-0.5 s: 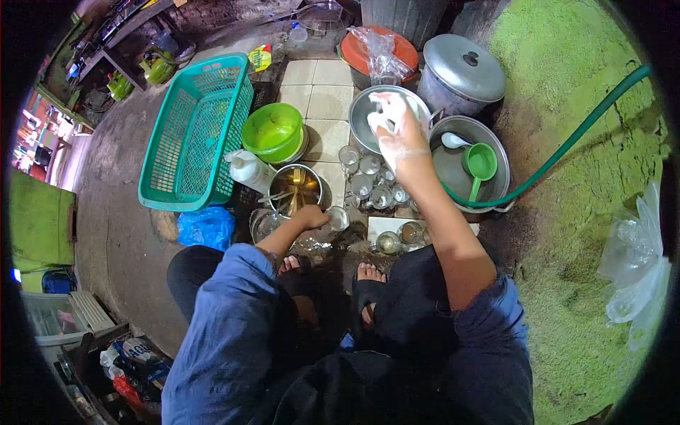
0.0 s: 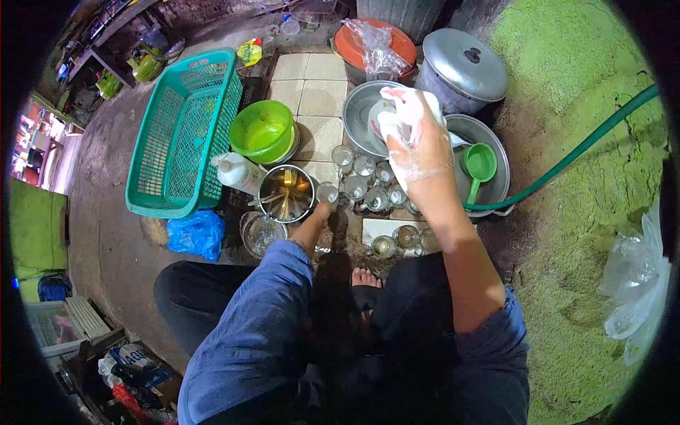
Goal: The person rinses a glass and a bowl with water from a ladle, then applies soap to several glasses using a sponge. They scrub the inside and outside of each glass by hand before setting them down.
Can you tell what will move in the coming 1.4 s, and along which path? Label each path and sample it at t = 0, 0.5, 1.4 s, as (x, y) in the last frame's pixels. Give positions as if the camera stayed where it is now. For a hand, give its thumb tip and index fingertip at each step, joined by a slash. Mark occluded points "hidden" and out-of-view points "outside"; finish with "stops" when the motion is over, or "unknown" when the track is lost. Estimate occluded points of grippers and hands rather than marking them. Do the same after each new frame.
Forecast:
soapy sponge: (397, 119) (385, 120) (368, 120)
clear drinking glass: (327, 194) (332, 179) (343, 197)
clear glass mug: (384, 246) (384, 246) (333, 230)
left hand: (328, 198)/(334, 203) (328, 189)/(332, 197) (322, 244)/(320, 243)
right hand: (388, 126)/(393, 96) (379, 126)/(379, 97) (374, 141)/(378, 94)

